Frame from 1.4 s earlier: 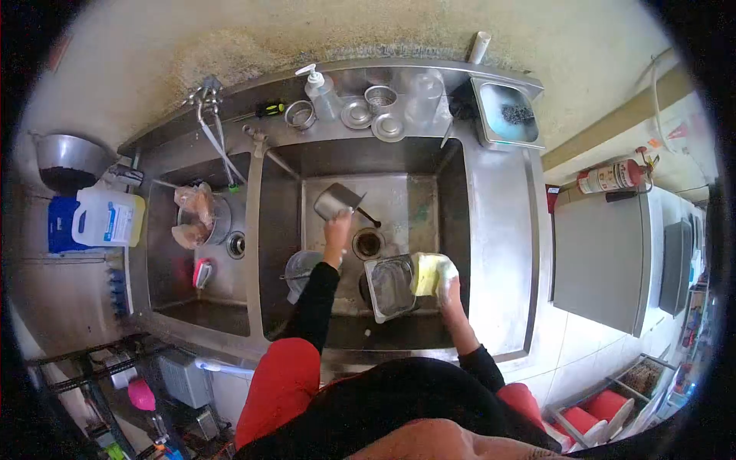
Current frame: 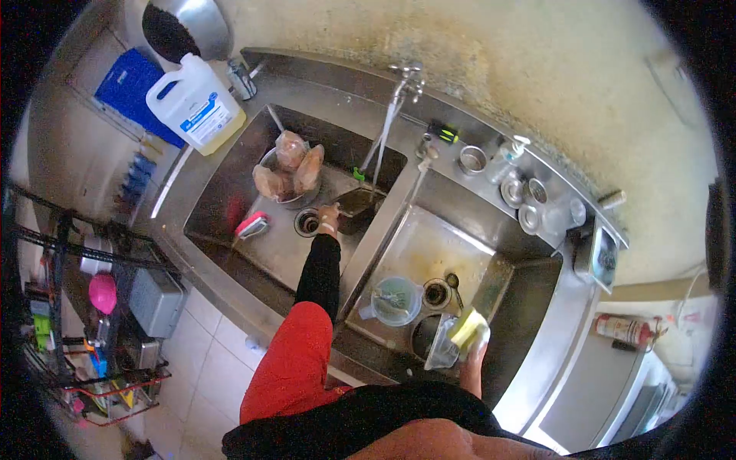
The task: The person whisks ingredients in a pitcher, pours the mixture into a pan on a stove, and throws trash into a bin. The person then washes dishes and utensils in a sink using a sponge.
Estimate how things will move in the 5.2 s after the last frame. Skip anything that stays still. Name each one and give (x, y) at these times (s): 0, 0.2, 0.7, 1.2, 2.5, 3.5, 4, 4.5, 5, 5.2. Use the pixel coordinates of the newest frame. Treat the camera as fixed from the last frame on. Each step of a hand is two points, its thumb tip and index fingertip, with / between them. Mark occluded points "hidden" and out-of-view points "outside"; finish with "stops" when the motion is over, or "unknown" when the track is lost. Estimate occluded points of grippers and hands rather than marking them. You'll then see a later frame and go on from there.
small rectangular steel pan: (355, 208) (361, 215) (370, 213) (375, 208) (335, 210) (359, 208) (369, 206) (372, 207) (349, 220) (345, 224)
yellow sponge: (467, 329) (460, 326) (449, 316) (446, 316) (440, 316) (443, 320) (440, 322) (438, 321) (438, 318) (433, 314)
left hand: (336, 205)/(333, 207) (340, 212)/(339, 212) (353, 227)/(350, 226) (358, 183)/(362, 185) (333, 206)/(320, 205) (335, 206)/(333, 203) (354, 220)/(357, 212) (354, 215)/(357, 216) (339, 202)/(336, 204) (350, 202)/(349, 200)
right hand: (484, 324)/(473, 317) (476, 321)/(468, 314) (467, 312)/(458, 307) (459, 313)/(453, 308) (455, 313)/(447, 310) (457, 319)/(451, 314) (453, 318)/(448, 315) (449, 317)/(444, 314) (451, 312)/(446, 310) (442, 310)/(441, 307)

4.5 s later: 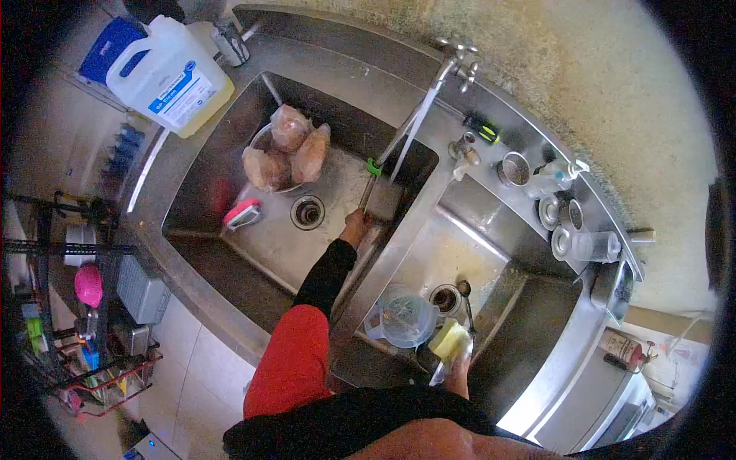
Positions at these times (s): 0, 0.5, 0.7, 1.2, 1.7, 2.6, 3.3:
small rectangular steel pan: (383, 200) (356, 214) (352, 224) (337, 235) (481, 353) (539, 372) (500, 339)
yellow sponge: (450, 342) (452, 342) (449, 342) (456, 357) (481, 387) (496, 370) (480, 336)
left hand: (362, 209)/(364, 210) (345, 193)/(341, 195) (360, 197)/(358, 195) (326, 262)/(360, 249) (446, 362)/(436, 349) (526, 372)/(531, 364) (498, 326)/(490, 321)
right hand: (463, 340)/(457, 334) (467, 339)/(460, 332) (460, 340)/(458, 334) (458, 361)/(459, 352) (478, 404)/(489, 392) (486, 379)/(494, 373) (469, 355)/(470, 348)

